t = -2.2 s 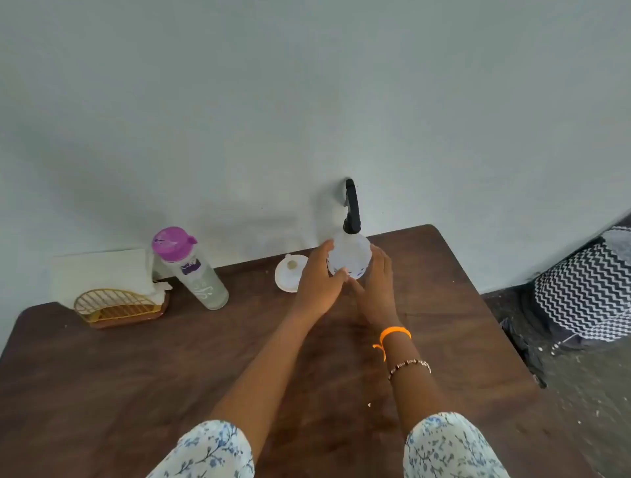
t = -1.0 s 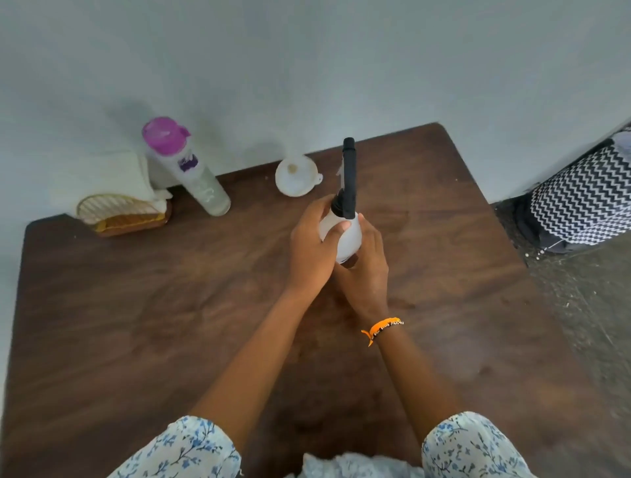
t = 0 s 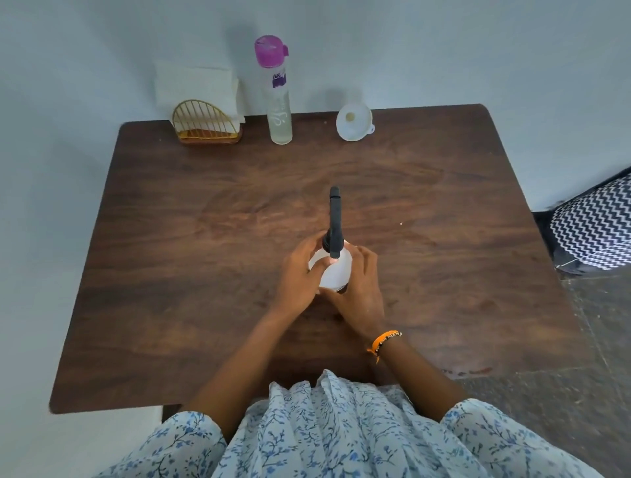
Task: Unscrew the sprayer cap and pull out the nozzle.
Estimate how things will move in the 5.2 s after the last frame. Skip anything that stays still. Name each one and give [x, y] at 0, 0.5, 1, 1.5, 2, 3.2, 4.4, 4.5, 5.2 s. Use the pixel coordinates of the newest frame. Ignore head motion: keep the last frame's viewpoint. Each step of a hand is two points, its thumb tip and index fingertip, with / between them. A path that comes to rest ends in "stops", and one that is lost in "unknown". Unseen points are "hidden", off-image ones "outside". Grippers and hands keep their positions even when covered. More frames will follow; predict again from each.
black sprayer nozzle with tube: [335, 225] [334, 229] [335, 229] [332, 225] [332, 227] [324, 230] [339, 202] [348, 186] [434, 139]
right hand: [314, 288]/[343, 243] [323, 263]/[340, 236] [320, 250]/[334, 236] [322, 251]/[333, 234] [317, 248]/[331, 243] [317, 263]/[336, 212] [331, 240]/[335, 217] [338, 227]/[347, 202] [423, 166]/[426, 157]

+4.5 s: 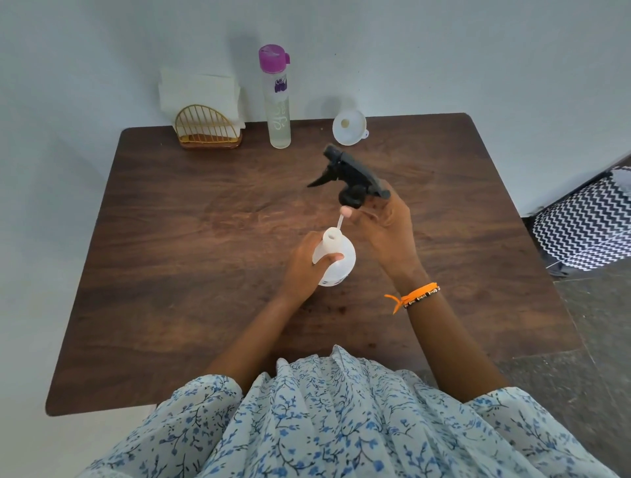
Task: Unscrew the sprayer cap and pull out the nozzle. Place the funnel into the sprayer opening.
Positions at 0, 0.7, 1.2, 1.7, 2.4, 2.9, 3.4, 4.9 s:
black sprayer nozzle with tube: [351, 176] [428, 132] [375, 227] [371, 230] [367, 237] stops
white funnel: [349, 127] [349, 127] [349, 127] [349, 127] [349, 127] [349, 127] [340, 139] [334, 221]
left hand: [342, 253]/[334, 237] [342, 254]/[334, 236] [342, 255]/[334, 236] [342, 256]/[333, 236] [309, 193]/[320, 192] [328, 150]/[336, 146] [328, 153]/[337, 150] [341, 239]/[332, 222]
right hand: [343, 214]/[352, 190] [420, 155]/[423, 148] [371, 242]/[381, 232] [371, 246]/[376, 236] [361, 175]/[357, 177] [351, 132]/[367, 113] [360, 136]/[358, 139] [357, 206]/[351, 198]

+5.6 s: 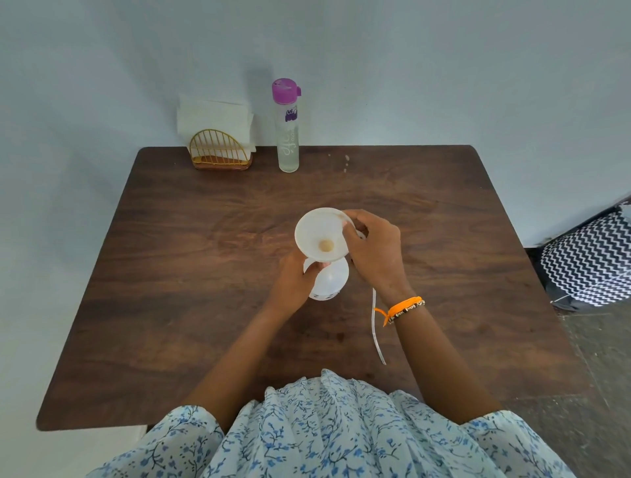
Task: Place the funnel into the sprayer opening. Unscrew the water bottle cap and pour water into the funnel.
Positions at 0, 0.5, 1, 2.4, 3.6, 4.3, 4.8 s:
white spray bottle body: [327, 277] [326, 278] [324, 278] [317, 269] stops
clear water bottle: [287, 137] [287, 137] [287, 137] [290, 136] outside outside outside
purple bottle cap: [286, 91] [286, 91] [286, 91] [289, 96] outside outside outside
left hand: [325, 259]/[322, 240] [324, 258]/[323, 239] [320, 260]/[316, 236] [277, 172]/[282, 164] [380, 19]/outside [380, 15]/outside [371, 15]/outside
right hand: [348, 218]/[339, 211] [354, 223]/[346, 223] [361, 212]/[362, 242] [282, 144]/[290, 128] outside outside outside

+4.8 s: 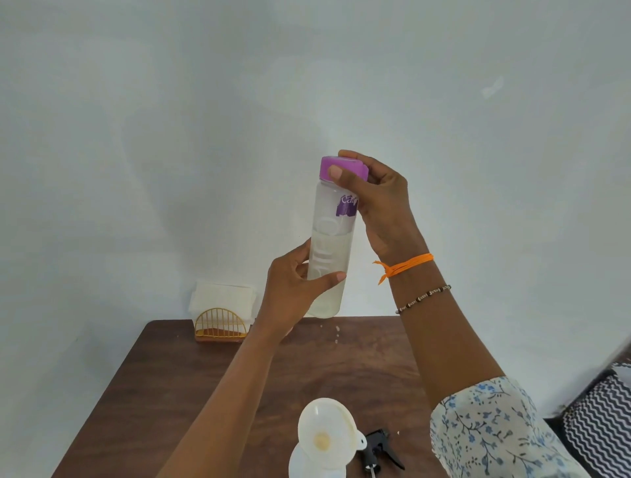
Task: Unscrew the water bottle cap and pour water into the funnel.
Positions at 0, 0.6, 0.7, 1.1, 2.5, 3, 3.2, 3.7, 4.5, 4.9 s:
clear water bottle: [331, 246] [335, 252] [335, 252] [334, 252] [336, 257] [334, 259] [333, 260] [336, 260] [332, 265] [327, 264]
purple bottle cap: [344, 169] [353, 174] [353, 176] [346, 172] [347, 176] [346, 179] [343, 179] [350, 179] [348, 183] [375, 182]
left hand: [345, 268]/[327, 238] [349, 277]/[327, 237] [350, 276]/[326, 236] [349, 275]/[325, 235] [352, 278]/[327, 237] [350, 280]/[325, 239] [349, 281]/[324, 242] [351, 281]/[324, 241] [345, 287]/[322, 251] [340, 287]/[318, 251]
right hand: [332, 174]/[338, 158] [338, 160]/[366, 153] [321, 173]/[370, 156] [339, 165]/[370, 144] [333, 173]/[379, 147] [330, 180]/[360, 164] [357, 181]/[350, 165] [356, 175]/[361, 157] [353, 182]/[345, 165] [376, 186]/[373, 157]

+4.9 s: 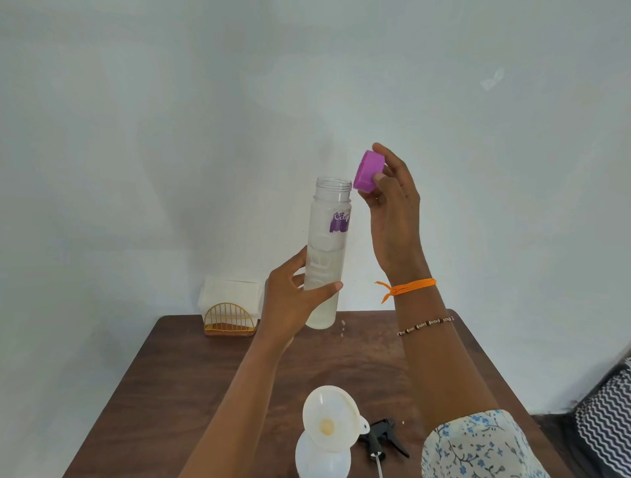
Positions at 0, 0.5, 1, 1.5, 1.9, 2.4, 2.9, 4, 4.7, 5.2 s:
clear water bottle: [327, 253] [328, 255] [327, 267] [335, 291] [336, 310] [337, 314] [346, 315] [382, 401] [387, 405] [393, 402]
purple bottle cap: [369, 172] [368, 183] [371, 232] [386, 321] [408, 437] [404, 477] stops
left hand: [341, 277]/[320, 242] [342, 277]/[320, 243] [343, 288]/[321, 257] [353, 318]/[331, 286] [353, 338]/[333, 308] [353, 341]/[333, 309] [357, 339]/[343, 307] [349, 462]/[315, 381] [343, 444]/[313, 382] [342, 443]/[313, 382]
right hand: [373, 178]/[370, 150] [375, 188]/[373, 170] [366, 239]/[368, 216] [378, 330]/[388, 302] [399, 451]/[409, 424] [393, 477]/[408, 449] [330, 315]/[352, 289] [358, 408]/[371, 366] [356, 411]/[366, 372] [360, 415]/[359, 374]

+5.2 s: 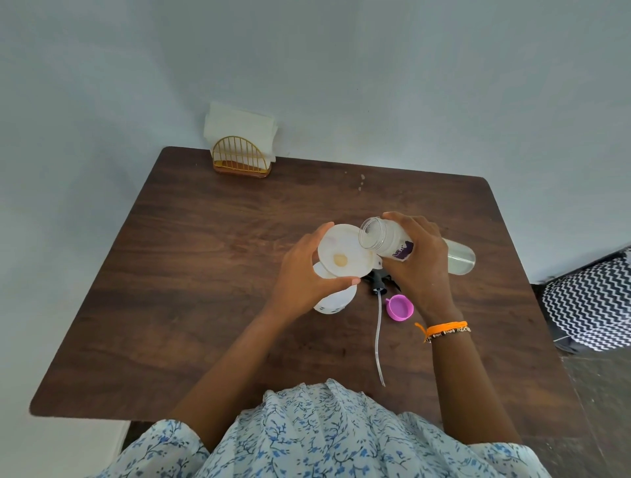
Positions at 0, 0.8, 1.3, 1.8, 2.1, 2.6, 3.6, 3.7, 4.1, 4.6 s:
right hand: [377, 255]/[385, 218] [374, 253]/[380, 217] [373, 253]/[378, 216] [374, 253]/[378, 218] [375, 253]/[377, 216] [373, 252]/[375, 217] stops

